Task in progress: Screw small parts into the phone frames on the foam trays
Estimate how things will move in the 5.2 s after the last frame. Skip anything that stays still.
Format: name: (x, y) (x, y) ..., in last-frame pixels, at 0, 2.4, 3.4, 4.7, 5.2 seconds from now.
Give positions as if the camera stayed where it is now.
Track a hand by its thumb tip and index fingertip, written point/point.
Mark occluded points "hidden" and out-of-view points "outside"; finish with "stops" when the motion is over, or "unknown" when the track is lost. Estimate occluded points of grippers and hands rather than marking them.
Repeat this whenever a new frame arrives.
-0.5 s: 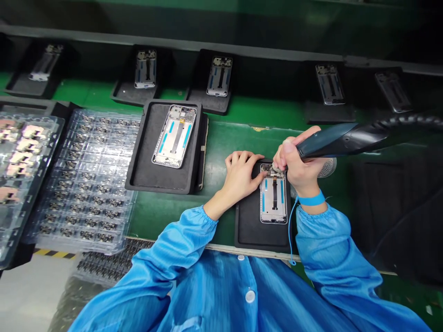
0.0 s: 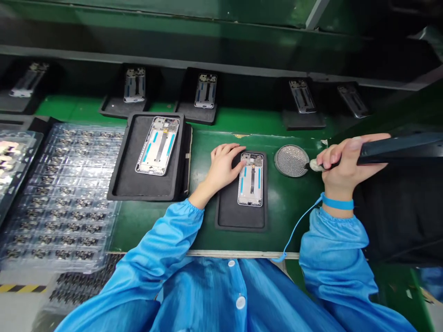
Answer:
dark electric screwdriver: (381, 151) hidden (361, 171) (309, 195) (302, 197)
small dark circuit part: hidden (249, 212) (257, 206) (255, 201) (255, 201)
left hand: (242, 161)/(245, 148) (241, 208)/(251, 198) (253, 202)/(261, 195) (252, 198)/(254, 185) (235, 186)/(233, 167)

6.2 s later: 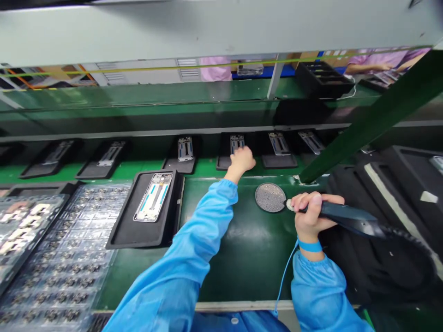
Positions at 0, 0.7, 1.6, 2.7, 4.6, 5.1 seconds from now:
dark electric screwdriver: (336, 212) (318, 198) (305, 198) (257, 192) hidden hidden
black foam tray with phone frame: (233, 151) (230, 188) (233, 247) (240, 254) stops
left hand: (252, 162)/(247, 154) (210, 216)/(223, 213) (233, 223)/(236, 207) (237, 219)/(241, 208) (214, 247)/(218, 242) (104, 274)/(95, 280)
right hand: (313, 193)/(319, 201) (293, 188)/(300, 193) (282, 192)/(294, 196) (229, 195)/(242, 195) unknown

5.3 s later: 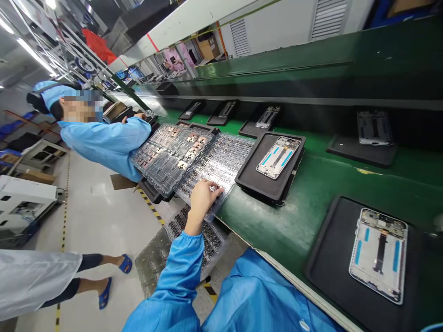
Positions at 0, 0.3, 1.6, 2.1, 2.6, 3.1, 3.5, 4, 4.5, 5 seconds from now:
black foam tray with phone frame: (365, 263) (365, 263) (365, 263) (365, 263) (365, 263) (365, 263) (365, 263) (365, 263) (365, 263) (348, 184)
small dark circuit part: (222, 189) (215, 178) (386, 275) (386, 249) (386, 249) (386, 249) (386, 249) (386, 249) (386, 249) hidden
left hand: (221, 189)/(217, 190) (214, 177)/(213, 181) (355, 265)/(370, 257) (363, 254)/(369, 221) (370, 256)/(374, 220) (362, 244)/(367, 211) (366, 244)/(377, 215) (370, 244)/(380, 216) (374, 252)/(379, 221) (338, 229)/(342, 194)

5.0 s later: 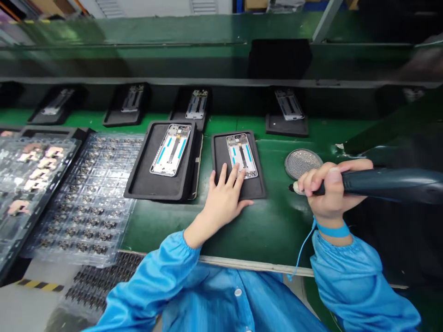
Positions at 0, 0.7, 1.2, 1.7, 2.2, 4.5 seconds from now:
dark electric screwdriver: (370, 184) (399, 165) (386, 160) (382, 159) (365, 166) hidden
black foam tray with phone frame: (238, 165) (249, 100) stops
black foam tray with phone frame: (287, 111) (302, 103) (279, 153) (258, 212) (256, 215) (258, 196)
left hand: (248, 201)/(243, 171) (270, 121)/(278, 120) (230, 193)/(244, 197) (235, 253)/(243, 247) (254, 203)/(257, 182) (84, 183)/(88, 189)
right hand: (330, 169)/(339, 174) (362, 147)/(362, 157) (346, 148)/(352, 157) (344, 148)/(351, 158) (327, 157)/(334, 162) unknown

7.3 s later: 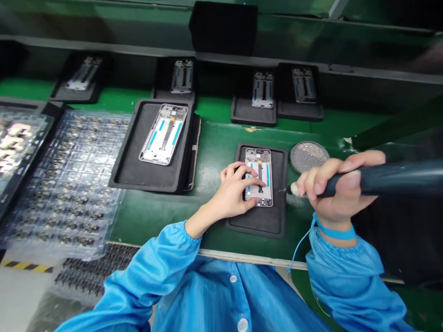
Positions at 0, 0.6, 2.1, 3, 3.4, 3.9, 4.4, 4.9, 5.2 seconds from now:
dark electric screwdriver: (370, 180) (330, 192) (440, 183) (413, 159) (406, 158) (404, 157) (404, 157) (401, 160) (420, 164)
black foam tray with phone frame: (258, 189) (258, 189) (229, 89) (250, 80) (250, 80) (255, 86) (271, 86) (286, 86) (286, 86)
black foam tray with phone frame: (255, 95) (255, 95) (255, 95) (272, 161) (260, 201) (257, 199) (257, 199) (249, 205) (246, 213)
left hand: (255, 200)/(263, 188) (257, 199)/(266, 188) (224, 90)/(217, 83) (240, 192)/(253, 194) (251, 181)/(258, 171) (256, 113)/(254, 107) (247, 114)/(258, 109) (254, 168)/(258, 159) (254, 177)/(261, 167)
right hand: (349, 171)/(345, 173) (284, 195)/(293, 190) (394, 155)/(380, 166) (380, 139)/(370, 151) (370, 141)/(367, 152) (367, 141)/(363, 152) (361, 143)/(359, 154) (361, 145)/(363, 154) (376, 146)/(372, 158)

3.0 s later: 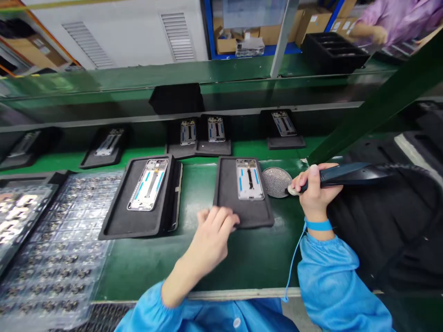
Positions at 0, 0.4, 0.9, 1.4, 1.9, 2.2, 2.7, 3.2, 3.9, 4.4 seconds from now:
dark electric screwdriver: (341, 175) (336, 175) (334, 175) (335, 175) (331, 177) (338, 180) (291, 204) (274, 213) (269, 215) (265, 190)
black foam tray with phone frame: (215, 134) (215, 134) (224, 134) (236, 132) (237, 137) stops
black foam tray with phone frame: (242, 192) (237, 230) (238, 229) (238, 229) (233, 236) (229, 245) stops
left hand: (224, 225)/(237, 224) (232, 212)/(238, 201) (231, 151)/(230, 146) (226, 152)/(235, 146) (237, 198)/(241, 189) (237, 207)/(243, 197) (254, 225)/(253, 224) (252, 224)/(250, 227) (253, 225)/(250, 226) (239, 212)/(240, 198)
right hand: (310, 165)/(317, 172) (305, 167)/(314, 172) (303, 167)/(312, 173) (301, 168)/(310, 174) (300, 170)/(311, 175) (304, 172)/(315, 178) (288, 198)/(284, 204) (268, 213)/(274, 214) (267, 217)/(271, 217) (236, 189)/(254, 189)

